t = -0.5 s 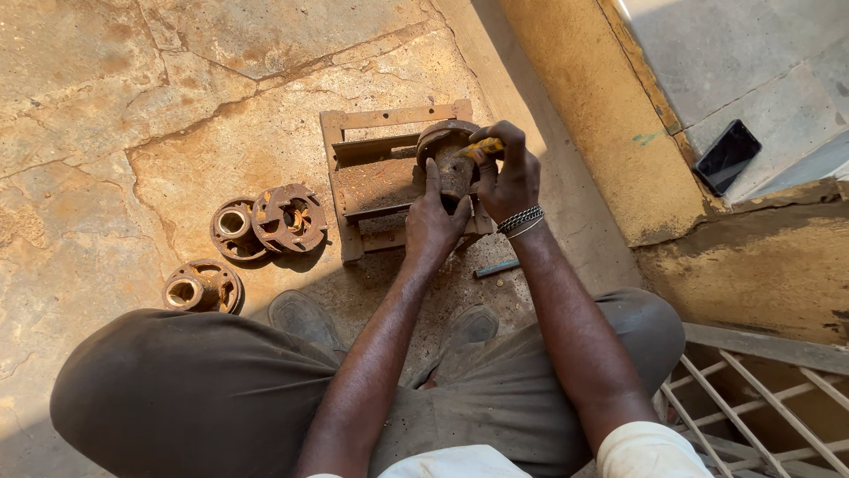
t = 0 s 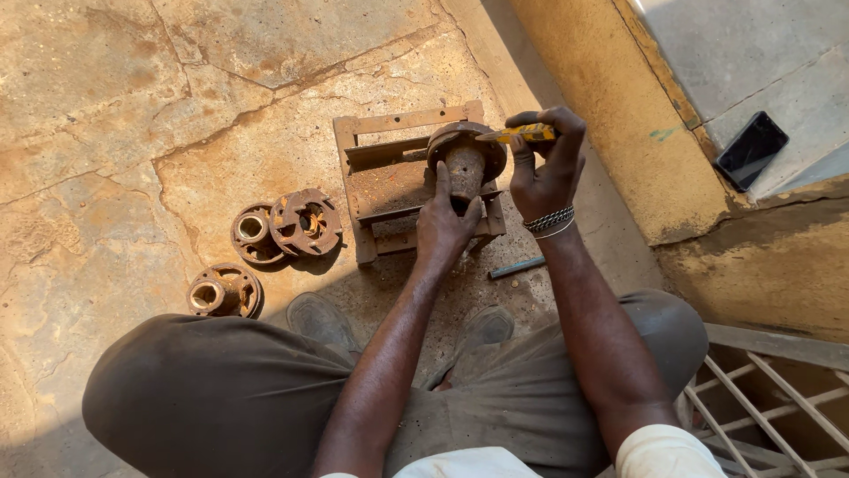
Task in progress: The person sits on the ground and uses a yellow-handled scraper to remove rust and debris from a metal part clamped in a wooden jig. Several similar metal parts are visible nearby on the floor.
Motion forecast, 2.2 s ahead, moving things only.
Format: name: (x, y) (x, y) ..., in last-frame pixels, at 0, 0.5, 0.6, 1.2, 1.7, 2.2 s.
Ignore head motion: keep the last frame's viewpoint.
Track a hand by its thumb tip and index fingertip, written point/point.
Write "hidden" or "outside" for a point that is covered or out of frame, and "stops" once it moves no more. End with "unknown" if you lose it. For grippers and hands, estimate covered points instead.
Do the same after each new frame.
yellow-handled scraper: (517, 134) (492, 153) (511, 143) (508, 147) (511, 147) (499, 151)
right hand: (509, 136)/(532, 121) (499, 147)/(519, 128) (508, 139)/(531, 123) (512, 140)/(537, 121) (498, 147)/(524, 124) (493, 145)/(517, 125)

